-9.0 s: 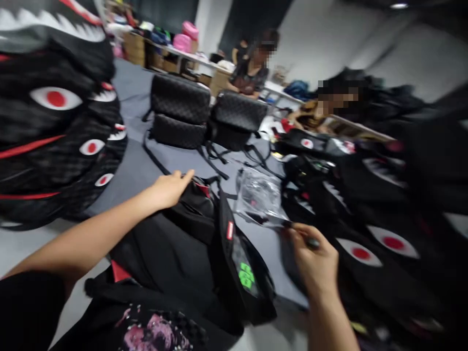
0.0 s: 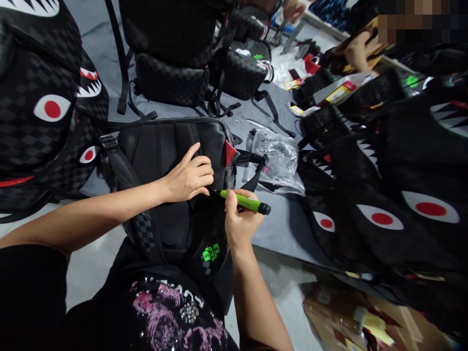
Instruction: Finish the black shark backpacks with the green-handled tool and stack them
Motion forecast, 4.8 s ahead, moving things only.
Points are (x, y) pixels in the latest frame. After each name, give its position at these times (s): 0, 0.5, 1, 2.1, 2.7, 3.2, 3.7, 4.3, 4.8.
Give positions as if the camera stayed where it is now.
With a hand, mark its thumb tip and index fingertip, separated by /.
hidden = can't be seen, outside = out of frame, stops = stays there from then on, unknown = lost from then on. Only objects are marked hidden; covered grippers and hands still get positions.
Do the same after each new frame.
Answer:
green-handled tool: (243, 201) (241, 201) (244, 201) hidden hidden hidden (229, 233) (241, 229) (234, 212)
black shark backpack: (174, 195) (174, 193) (174, 195) (192, 182) (179, 195) (171, 245) (193, 235) (201, 245) (194, 236)
left hand: (210, 191)/(206, 185) (211, 191)/(206, 184) (211, 191)/(206, 184) (212, 192)/(212, 179) (205, 208)/(205, 190) (214, 241)/(214, 237) (200, 190)/(235, 139) (205, 193)/(247, 160) (211, 184)/(244, 154)

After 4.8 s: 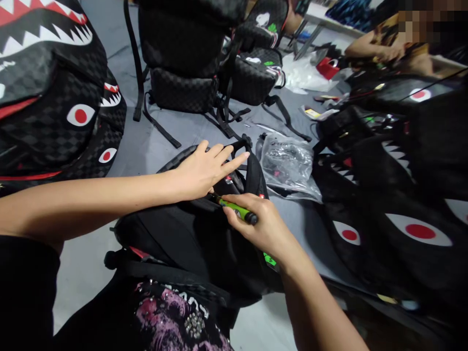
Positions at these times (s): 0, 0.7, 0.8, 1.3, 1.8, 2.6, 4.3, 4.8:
green-handled tool: (236, 210) (232, 206) (231, 207) (228, 204) (227, 203) (229, 205) hidden hidden
black shark backpack: (196, 232) (194, 225) (194, 226) (192, 226) (190, 224) (190, 226) (203, 214) (190, 206)
left hand: (215, 183)/(248, 153) (217, 175)/(245, 152) (217, 174)/(243, 152) (218, 173)/(242, 152) (217, 174)/(241, 153) (216, 174)/(240, 153) (217, 161)/(238, 155) (195, 177)/(229, 144)
right hand: (228, 208)/(219, 200) (221, 204)/(215, 196) (221, 203)/(215, 196) (218, 200)/(213, 194) (216, 201)/(211, 194) (220, 201)/(215, 194) unknown

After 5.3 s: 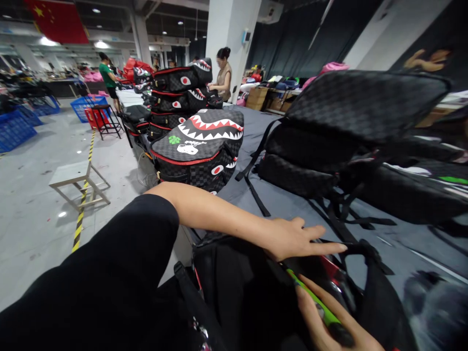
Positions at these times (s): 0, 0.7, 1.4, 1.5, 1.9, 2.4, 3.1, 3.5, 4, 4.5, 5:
green-handled tool: (320, 306) (317, 298) (302, 276) (303, 280) (303, 278) (302, 277) (308, 282) (305, 280) (306, 281) (305, 278) outside
black shark backpack: (282, 297) (291, 343) (302, 333) (302, 337) (301, 333) (300, 329) (298, 328) (292, 325) (288, 321) (288, 321) (290, 317)
left hand: (291, 250)/(342, 245) (275, 242)/(322, 229) (278, 241)/(323, 227) (278, 242)/(322, 228) (278, 241)/(321, 227) stops
right hand: (298, 289)/(296, 276) (305, 286)/(298, 272) (294, 271)/(287, 256) (291, 269)/(286, 256) (296, 272)/(289, 258) (291, 266)/(287, 259) (294, 275)/(292, 265) (294, 274)/(291, 263) (293, 273)/(290, 262) (294, 271)/(290, 262) outside

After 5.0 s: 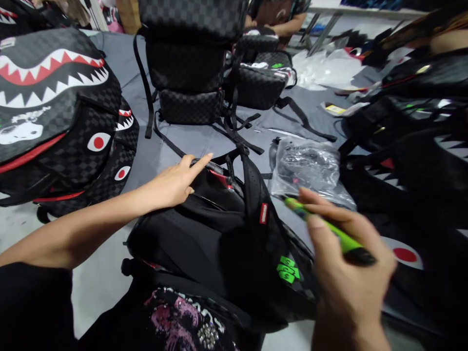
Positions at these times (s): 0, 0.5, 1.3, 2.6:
green-handled tool: (329, 232) (314, 202) (333, 204) (346, 304)
black shark backpack: (216, 244) (217, 236) (233, 243) (207, 246)
black tag with pink figure: hidden hidden (313, 201) (300, 239)
right hand: (306, 216)/(303, 209) (318, 208)/(315, 203) (313, 196)/(316, 203) (339, 272)/(312, 249)

